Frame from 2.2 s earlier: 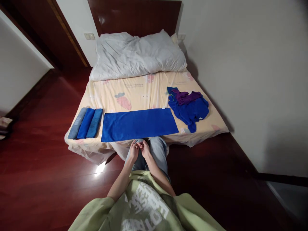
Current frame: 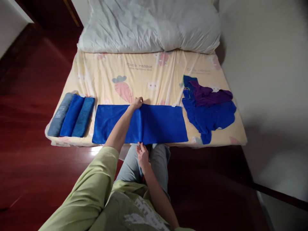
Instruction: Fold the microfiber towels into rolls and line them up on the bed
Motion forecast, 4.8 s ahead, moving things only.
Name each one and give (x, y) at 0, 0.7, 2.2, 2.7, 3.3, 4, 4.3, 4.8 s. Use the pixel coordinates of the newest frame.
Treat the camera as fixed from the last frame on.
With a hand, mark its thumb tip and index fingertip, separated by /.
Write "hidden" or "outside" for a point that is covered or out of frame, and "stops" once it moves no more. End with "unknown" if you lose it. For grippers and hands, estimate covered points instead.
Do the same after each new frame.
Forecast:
royal blue microfiber towel: (141, 123) (141, 124) (123, 199) (129, 208) (139, 96) (137, 121) stops

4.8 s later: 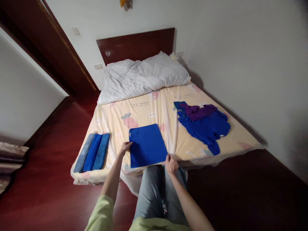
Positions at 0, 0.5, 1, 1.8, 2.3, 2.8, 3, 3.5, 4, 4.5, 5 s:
left hand: (134, 142)/(132, 144) (130, 129)/(130, 129) (132, 128)/(131, 129) (131, 160)/(131, 159) (131, 166)/(132, 163) (139, 155)/(138, 148) (138, 152)/(137, 145) (137, 153)/(137, 146) (138, 154)/(137, 146) (138, 154)/(137, 149) (142, 163)/(141, 157)
right hand: (169, 155)/(169, 156) (169, 153)/(167, 159) (168, 153)/(167, 158) (167, 153)/(166, 158) (169, 159)/(169, 159) (164, 159)/(162, 154) (165, 158)/(163, 153) (150, 138)/(152, 131) (149, 144)/(148, 135) (165, 159)/(161, 152) (165, 157)/(162, 152)

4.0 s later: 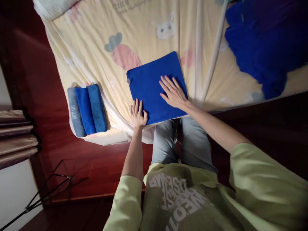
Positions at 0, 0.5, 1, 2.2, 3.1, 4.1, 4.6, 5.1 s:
royal blue microfiber towel: (157, 89) (157, 89) (157, 89) (157, 88) (156, 84) (156, 90) (154, 88) (157, 101)
left hand: (145, 110)/(142, 100) (146, 111)/(143, 103) (153, 122)/(150, 113) (142, 117)/(141, 115) (139, 112)/(137, 113) (140, 120)/(138, 111) (140, 113)/(142, 101) (140, 126)/(145, 115)
right hand: (161, 94)/(159, 79) (186, 113)/(181, 104) (188, 109)/(182, 103) (188, 105)/(184, 99) (189, 97)/(189, 100) (188, 106)/(186, 98) (181, 107)/(174, 93) (186, 115)/(177, 108)

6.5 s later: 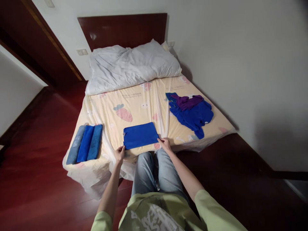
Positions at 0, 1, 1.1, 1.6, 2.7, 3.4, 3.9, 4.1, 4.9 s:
left hand: (124, 146)/(125, 147) (127, 147)/(131, 141) (127, 148)/(131, 141) (126, 152)/(128, 146) (125, 145)/(123, 145) (126, 147)/(124, 147) (126, 147)/(129, 143) (127, 149)/(128, 143) (126, 145)/(126, 143)
right hand: (158, 138)/(160, 143) (158, 140)/(153, 135) (158, 141)/(153, 135) (160, 143)/(157, 141) (159, 139)/(160, 139) (159, 141)/(161, 141) (159, 141)/(155, 137) stops

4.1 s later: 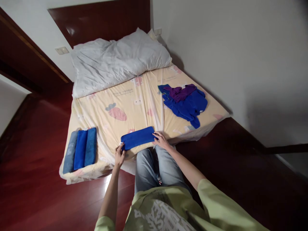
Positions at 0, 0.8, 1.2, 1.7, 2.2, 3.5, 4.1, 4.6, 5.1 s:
royal blue microfiber towel: (138, 138) (138, 138) (137, 140) (137, 139) (137, 138) (130, 147) (83, 153) (81, 150) (81, 150)
left hand: (124, 151)/(125, 144) (123, 146)/(122, 144) (121, 145)/(121, 146) (121, 143)/(121, 144) (121, 142)/(120, 143) (116, 165)/(118, 160) (81, 173)/(84, 167) (131, 170)/(131, 162) (149, 171)/(152, 168)
right hand: (155, 138)/(151, 133) (156, 137)/(153, 134) (155, 135)/(156, 138) (154, 134)/(155, 136) (153, 133)/(156, 137) (144, 136)/(141, 136) (84, 134)/(79, 136) (152, 167)/(148, 167) (153, 172)/(150, 172)

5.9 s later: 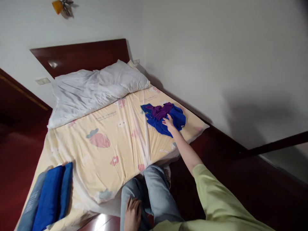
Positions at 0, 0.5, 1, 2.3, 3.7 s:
purple microfiber towel: (160, 111) (160, 111) (154, 119) (148, 160) (139, 191)
right hand: (163, 119)/(166, 114) (162, 112)/(165, 109) (158, 126)/(156, 122) (155, 190)/(154, 180) (147, 220)/(144, 221)

